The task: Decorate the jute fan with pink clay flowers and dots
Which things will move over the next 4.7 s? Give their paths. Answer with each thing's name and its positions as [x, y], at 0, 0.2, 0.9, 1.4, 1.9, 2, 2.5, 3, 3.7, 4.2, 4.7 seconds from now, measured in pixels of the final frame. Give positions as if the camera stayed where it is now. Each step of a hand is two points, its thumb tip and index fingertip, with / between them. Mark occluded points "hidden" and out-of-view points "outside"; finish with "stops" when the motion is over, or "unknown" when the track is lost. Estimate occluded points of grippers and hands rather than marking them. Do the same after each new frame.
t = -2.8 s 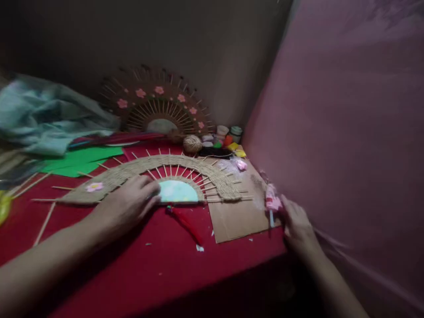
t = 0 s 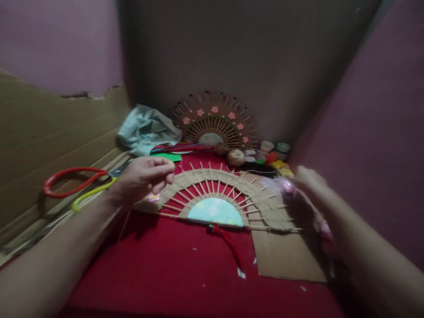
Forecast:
small plastic bag of pink clay: [288, 187] [283, 181] [241, 207] [244, 213] [247, 221] [252, 218] [250, 214] [243, 214] [243, 217] [243, 213] [241, 218]
left hand: [178, 169]/[173, 174] [186, 180]/[180, 183] unknown
right hand: [286, 174]/[296, 175] [281, 178]/[283, 175] [234, 215]/[235, 208] [234, 223]/[228, 205] [234, 229]/[234, 197] [244, 223]/[247, 204] [244, 228]/[240, 228] [244, 222]/[244, 233] [239, 228]/[243, 194] [240, 216]/[236, 210] [236, 221]/[235, 219]

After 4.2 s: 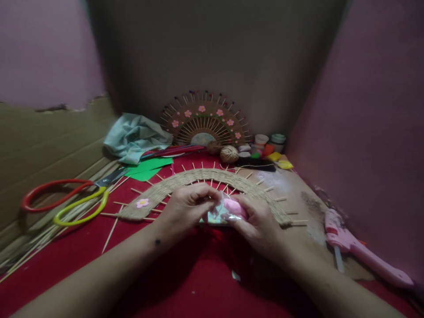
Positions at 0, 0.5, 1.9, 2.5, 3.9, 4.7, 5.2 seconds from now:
small plastic bag of pink clay: [231, 209] [229, 215] [240, 200] [240, 200] [239, 201] [234, 206] [228, 214]
left hand: [218, 203]/[222, 204] [224, 213]/[226, 217] [218, 190]/[220, 182] [213, 191]/[217, 188] [206, 204]/[209, 208] [222, 203]/[225, 204] [227, 213]/[227, 219]
right hand: [227, 214]/[225, 207] [225, 219]/[225, 217] [236, 201]/[245, 212] [237, 201]/[248, 213] [234, 204]/[243, 214] [230, 208]/[229, 209] [223, 218]/[222, 212]

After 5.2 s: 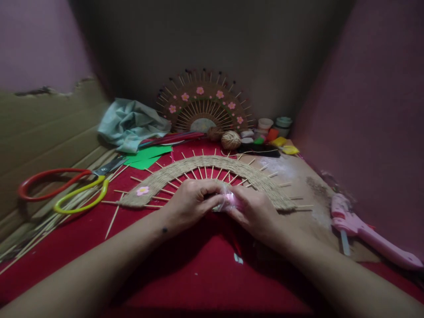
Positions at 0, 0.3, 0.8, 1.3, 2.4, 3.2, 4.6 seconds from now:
small plastic bag of pink clay: [229, 200] [230, 197] [237, 193] [238, 193] [240, 190] stops
left hand: [228, 199]/[228, 205] [222, 189]/[217, 198] [212, 180]/[209, 184] [210, 168]/[208, 175] [207, 162]/[204, 170] [216, 184]/[218, 182] [218, 187]/[217, 192]
right hand: [224, 204]/[223, 198] [230, 199]/[227, 201] [234, 194]/[233, 199] [234, 194]/[232, 197] [234, 192]/[233, 195] stops

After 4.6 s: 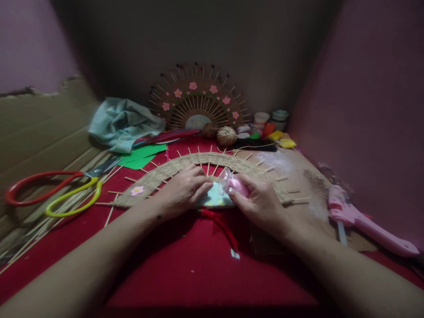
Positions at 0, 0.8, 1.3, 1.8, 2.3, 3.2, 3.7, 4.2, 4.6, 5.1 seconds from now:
small plastic bag of pink clay: [236, 185] [236, 185] [236, 185] [236, 185] [234, 185] [228, 192] [235, 186] stops
tiny pink clay ball: hidden hidden hidden hidden hidden hidden [198, 192] [198, 185] [198, 179] [199, 170]
left hand: [212, 184]/[213, 189] [209, 181]/[212, 182] [206, 178]/[212, 173] [207, 179]/[215, 175] [207, 178]/[211, 175] [217, 191]/[223, 193] [194, 185]/[193, 188] [198, 189]/[196, 195] [199, 185]/[197, 186] [201, 170]/[201, 175]
right hand: [230, 187]/[231, 192] [232, 188]/[232, 193] [231, 188]/[232, 194] [231, 187]/[231, 193] [230, 189]/[229, 193] [223, 195]/[220, 191] [229, 188]/[228, 188] stops

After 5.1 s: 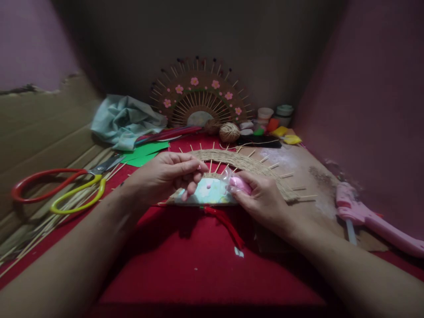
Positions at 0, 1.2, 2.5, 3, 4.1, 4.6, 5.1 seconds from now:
small plastic bag of pink clay: [238, 184] [238, 184] [231, 192] [229, 195] [235, 186] stops
left hand: [204, 167]/[204, 172] [199, 186]/[203, 187] [226, 191]/[232, 189] [229, 194]/[227, 198] [213, 170]/[217, 171] [211, 171]/[216, 168] [211, 167]/[205, 175]
right hand: [233, 186]/[230, 185] [233, 186]/[233, 190] [224, 195]/[220, 188] [224, 197]/[222, 198] [233, 189]/[236, 195] stops

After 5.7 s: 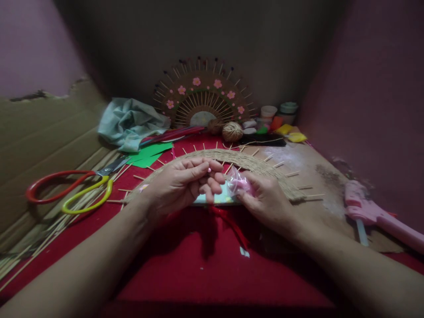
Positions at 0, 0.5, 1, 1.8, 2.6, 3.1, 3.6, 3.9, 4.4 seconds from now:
small plastic bag of pink clay: [240, 184] [242, 184] [245, 181] [244, 180] [236, 189] [234, 191] [239, 184] stops
tiny pink clay ball: [209, 170] hidden hidden hidden hidden hidden [218, 189] [218, 189] hidden
left hand: [213, 169]/[222, 170] [209, 163]/[208, 169] [221, 181]/[221, 181] [220, 184]/[222, 184] [226, 189]/[229, 187] [230, 190]/[231, 192] [217, 172]/[215, 178] [217, 169]/[221, 166] [216, 171]/[220, 159]
right hand: [237, 188]/[239, 193] [236, 185]/[238, 191] [239, 181]/[242, 190] [238, 182]/[244, 190] [235, 193]/[233, 191] [228, 195]/[227, 195] [235, 187]/[239, 197] [237, 189]/[244, 197] [237, 189]/[244, 196]

